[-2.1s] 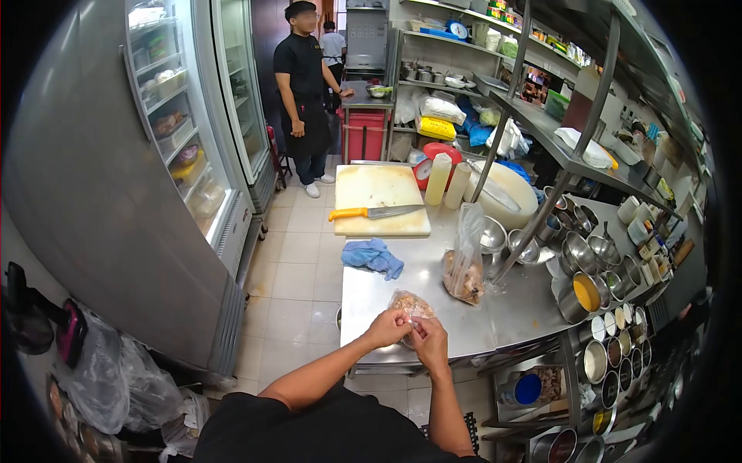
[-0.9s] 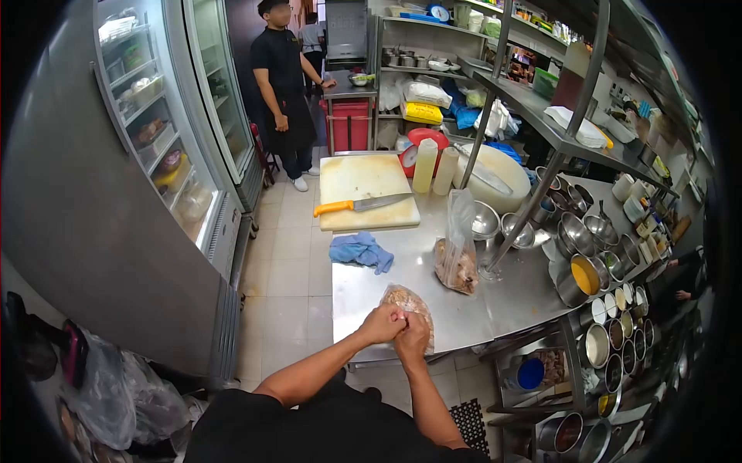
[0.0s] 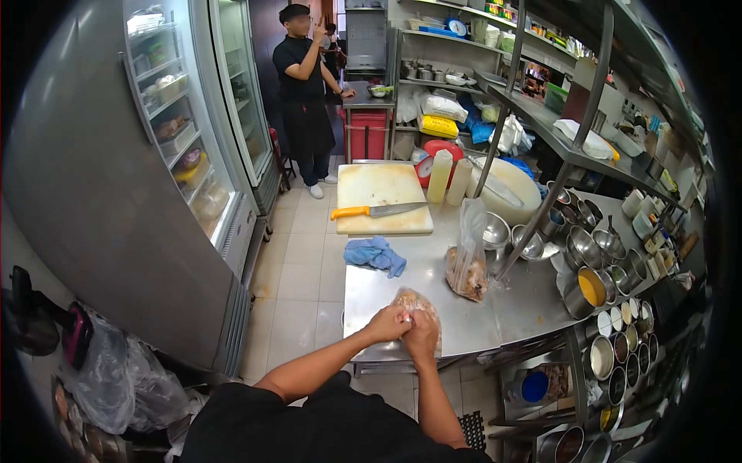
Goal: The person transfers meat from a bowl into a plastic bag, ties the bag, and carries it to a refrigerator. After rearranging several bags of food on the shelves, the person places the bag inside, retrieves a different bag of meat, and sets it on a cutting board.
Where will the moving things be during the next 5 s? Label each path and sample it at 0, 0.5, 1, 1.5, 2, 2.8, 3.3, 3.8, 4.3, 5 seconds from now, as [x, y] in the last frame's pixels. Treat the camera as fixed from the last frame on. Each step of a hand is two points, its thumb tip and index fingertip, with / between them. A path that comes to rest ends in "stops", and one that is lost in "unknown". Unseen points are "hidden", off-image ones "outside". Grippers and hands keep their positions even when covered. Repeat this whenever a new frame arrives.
knotted clear bag of chopped meat: [416, 315] [420, 322] [415, 309] [414, 307] [416, 307] [418, 314] [423, 317] [412, 309] [406, 309] [285, 342]
left hand: [409, 324]/[405, 323] [404, 322]/[403, 322] [407, 320]/[404, 315] [412, 321]/[405, 321] [410, 318]/[406, 318] [402, 318]/[398, 319] [408, 320]/[403, 322] [403, 323]/[400, 323] [402, 323]/[402, 322] [258, 330]/[298, 328]
right hand: [406, 319]/[409, 318] [471, 280]/[492, 267] [413, 327]/[419, 311] [411, 322]/[414, 316] [410, 323]/[411, 315] [408, 324]/[408, 313] [408, 324]/[409, 323] [406, 325]/[403, 318] [406, 319]/[407, 314] [293, 335]/[296, 336]

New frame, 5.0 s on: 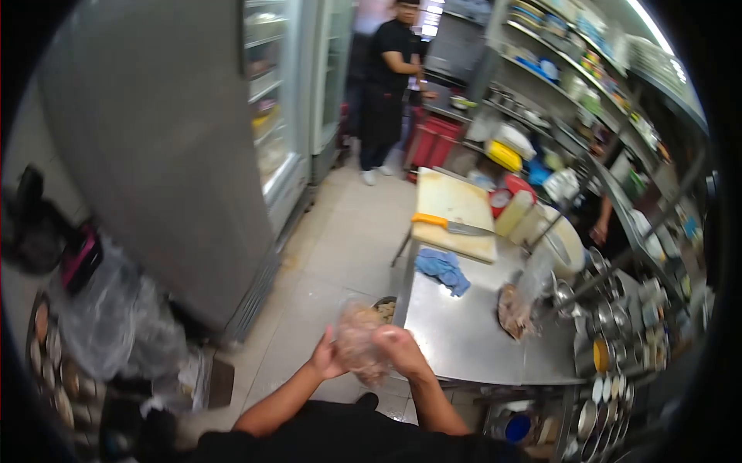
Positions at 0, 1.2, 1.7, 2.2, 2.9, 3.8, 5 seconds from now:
knotted clear bag of chopped meat: [361, 341] [247, 292] [336, 202] [376, 179] [344, 144] [327, 158] [323, 154]
solid stainless steel freezer door: [180, 162] [180, 162] [180, 162] [180, 162] [148, 116] [195, 116] [170, 87]
left hand: [335, 323]/[373, 329] [227, 277]/[249, 273] [315, 189]/[333, 201] [312, 203]/[305, 197] [264, 192]/[257, 195] [263, 151]/[254, 151] [262, 155]/[253, 155]
right hand: [375, 338]/[374, 338] [265, 244]/[266, 250] [335, 203]/[346, 192] [394, 176]/[377, 169] [351, 138]/[339, 140] [326, 149]/[318, 158] [321, 143]/[311, 152]

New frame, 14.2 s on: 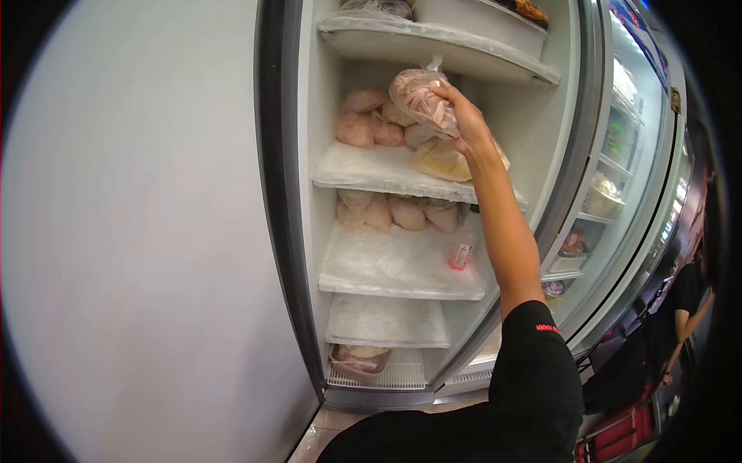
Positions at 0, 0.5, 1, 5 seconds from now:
knotted bag of pale yellow food: [452, 161] [452, 161] [452, 161] [452, 145]

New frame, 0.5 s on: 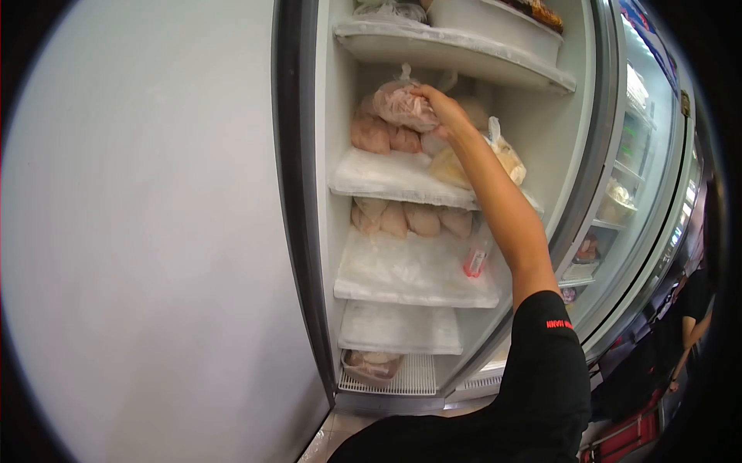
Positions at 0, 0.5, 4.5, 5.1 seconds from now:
knotted bag of pale yellow food: [478, 164] [478, 164] [469, 152] [470, 171]

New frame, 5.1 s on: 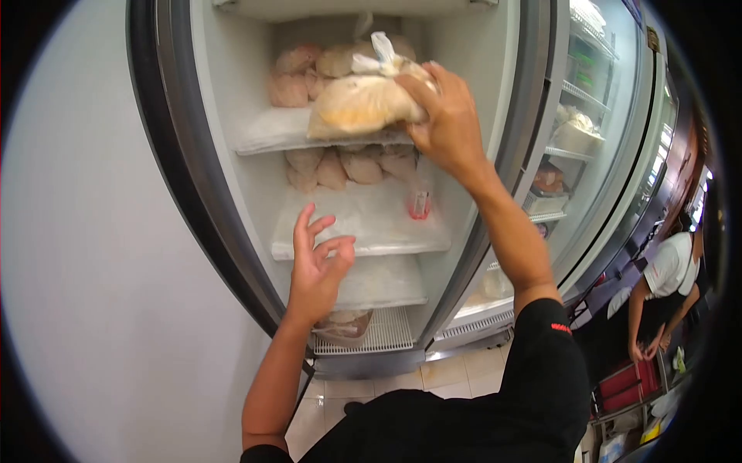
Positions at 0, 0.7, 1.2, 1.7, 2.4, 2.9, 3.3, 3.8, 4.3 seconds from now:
knotted bag of pale yellow food: [369, 102] [394, 119] [373, 90] [331, 42] [313, 34] [296, 37] [294, 37] [324, 31] [319, 31]
left hand: [344, 246]/[313, 208] [345, 123]/[331, 120] [374, 99]/[322, 69] [318, 32]/[292, 38] [310, 33]/[272, 33] [295, 31]/[264, 43] [296, 34]/[283, 42] [330, 33]/[304, 42] [289, 30]/[282, 42]
right hand: [408, 119]/[402, 78] [455, 99]/[462, 76] [417, 80]/[422, 60] [359, 28]/[375, 31] [335, 19]/[341, 27] [307, 52]/[319, 15] [316, 52]/[322, 15] [363, 42]/[357, 21] [347, 49]/[334, 14]

